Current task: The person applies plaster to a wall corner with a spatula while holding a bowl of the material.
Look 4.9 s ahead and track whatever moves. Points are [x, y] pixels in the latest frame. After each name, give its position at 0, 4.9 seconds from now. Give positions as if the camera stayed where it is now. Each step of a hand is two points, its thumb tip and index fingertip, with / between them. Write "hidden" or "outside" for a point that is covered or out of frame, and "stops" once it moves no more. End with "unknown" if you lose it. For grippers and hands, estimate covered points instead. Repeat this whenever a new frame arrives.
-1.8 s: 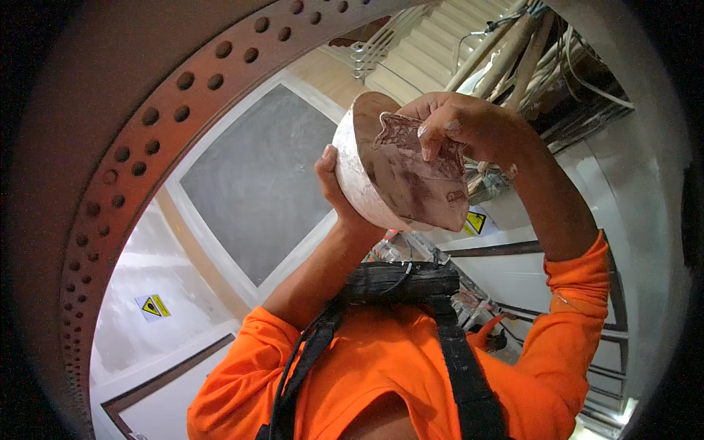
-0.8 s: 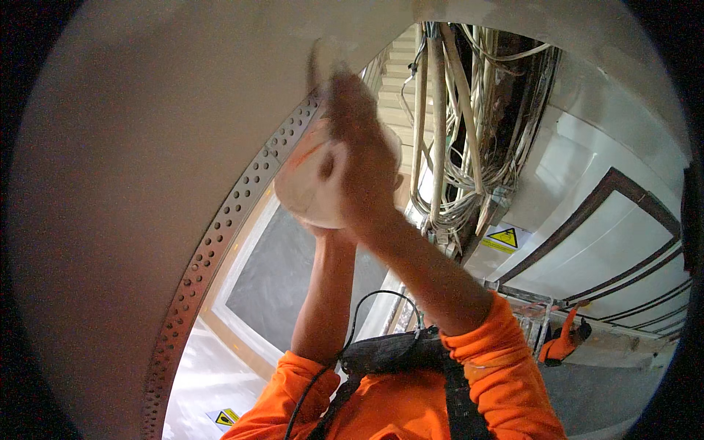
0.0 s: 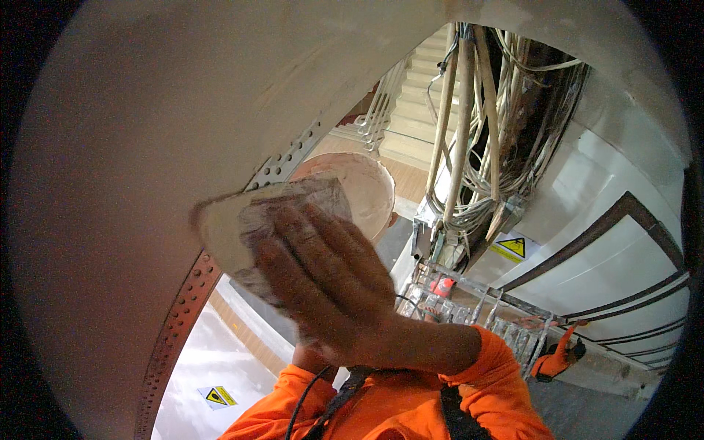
flat plastering spatula: [275, 229] [336, 97]
right hand: [289, 297]/[265, 226] [357, 149]/[330, 139]

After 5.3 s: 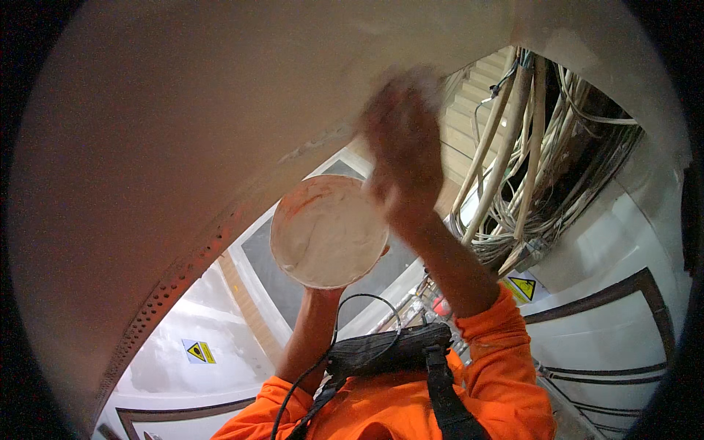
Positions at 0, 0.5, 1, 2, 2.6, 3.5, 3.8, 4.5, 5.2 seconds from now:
flat plastering spatula: [401, 104] [297, 217] [427, 131] [454, 100] [478, 43] [492, 78] [442, 116] [520, 76] [357, 176]
right hand: [386, 149]/[370, 109] [322, 250]/[299, 215] [400, 170]/[396, 140] [444, 126]/[445, 98] [472, 79]/[469, 52] [478, 93]/[493, 77] [426, 145]/[445, 116] [504, 97]/[515, 72] [317, 228]/[310, 180]

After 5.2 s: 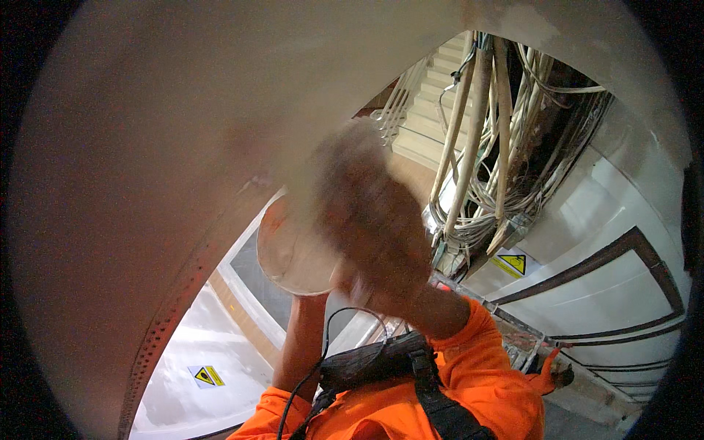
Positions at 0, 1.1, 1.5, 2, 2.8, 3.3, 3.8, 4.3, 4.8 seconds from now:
white plaster bowl: hidden hidden hidden hidden hidden hidden [250, 338] [252, 371] [262, 375]
flat plastering spatula: [336, 181] [279, 226] [257, 273] [300, 302] [310, 289] [410, 116] [322, 158] [273, 192] [240, 247]
right hand: [302, 238]/[289, 192] [278, 267]/[258, 246] [270, 309]/[245, 294] [289, 308]/[271, 272] [284, 300]/[264, 252] [385, 160]/[383, 111] [300, 204]/[306, 183] [286, 247]/[248, 218] [269, 280]/[218, 247]

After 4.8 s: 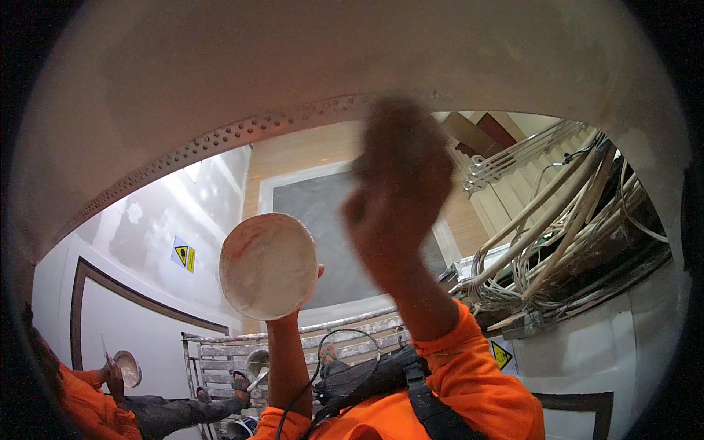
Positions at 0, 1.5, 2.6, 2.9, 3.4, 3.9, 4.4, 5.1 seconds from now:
white plaster bowl: [268, 266] [265, 282] [233, 312] hidden hidden hidden hidden [249, 278]
flat plastering spatula: [396, 132] [344, 187] [271, 265] [263, 246] [256, 300] [298, 235] [285, 255] [277, 272]
left hand: [256, 289]/[265, 238] [254, 319]/[261, 261] [203, 342]/[208, 299] unknown
right hand: [383, 177]/[393, 115] [383, 211]/[352, 165] [273, 269]/[254, 256] [276, 262]/[272, 242] [275, 318]/[265, 306] [312, 243]/[300, 232] [317, 250]/[295, 253] [264, 268]/[269, 268]

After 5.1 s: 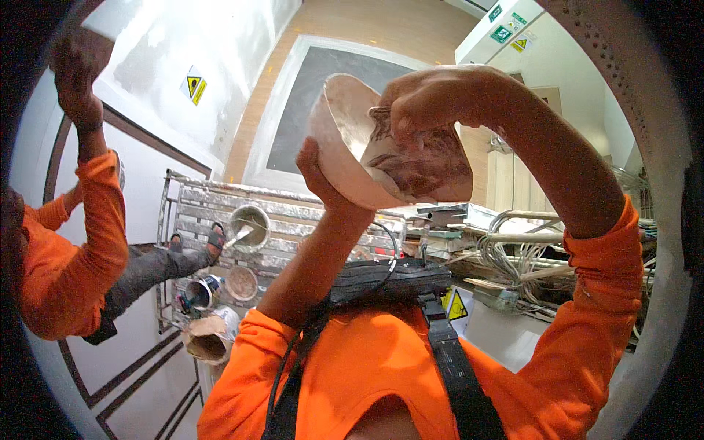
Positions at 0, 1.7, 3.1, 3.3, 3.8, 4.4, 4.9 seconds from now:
white plaster bowl: [357, 145] hidden hidden [331, 56] [342, 85] [403, 71] [395, 75]
flat plastering spatula: [418, 159] outside outside outside outside [599, 32] [640, 97]
right hand: [408, 148]/[399, 147] outside [222, 65]/outside [346, 31]/outside [363, 39]/outside [534, 64]/[545, 21] [592, 120]/[635, 92]

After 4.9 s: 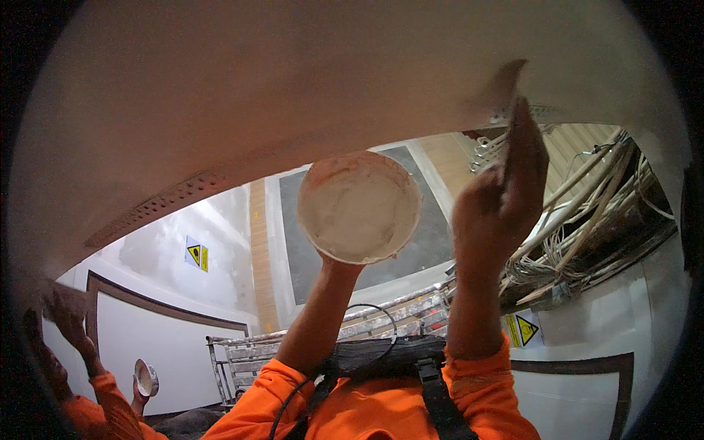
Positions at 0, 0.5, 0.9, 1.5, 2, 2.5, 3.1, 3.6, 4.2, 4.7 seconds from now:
white plaster bowl: [359, 207] [284, 238] [369, 206] hidden hidden [481, 175] hidden hidden hidden hidden
flat plastering spatula: [515, 110] [315, 212] [502, 149] [539, 106] [508, 137] [555, 159] [440, 164] [527, 114] [546, 140] [503, 121]
left hand: [304, 204]/[338, 168] [266, 261]/[307, 212] [321, 209]/[364, 176] unknown
right hand: [492, 165]/[508, 114] [312, 262]/[306, 221] [488, 177]/[489, 159] [508, 153]/[522, 134] [486, 172]/[499, 137] [541, 181]/[551, 162] [440, 213]/[453, 182] [496, 160]/[509, 143] [529, 170]/[538, 153] [467, 183]/[509, 117]

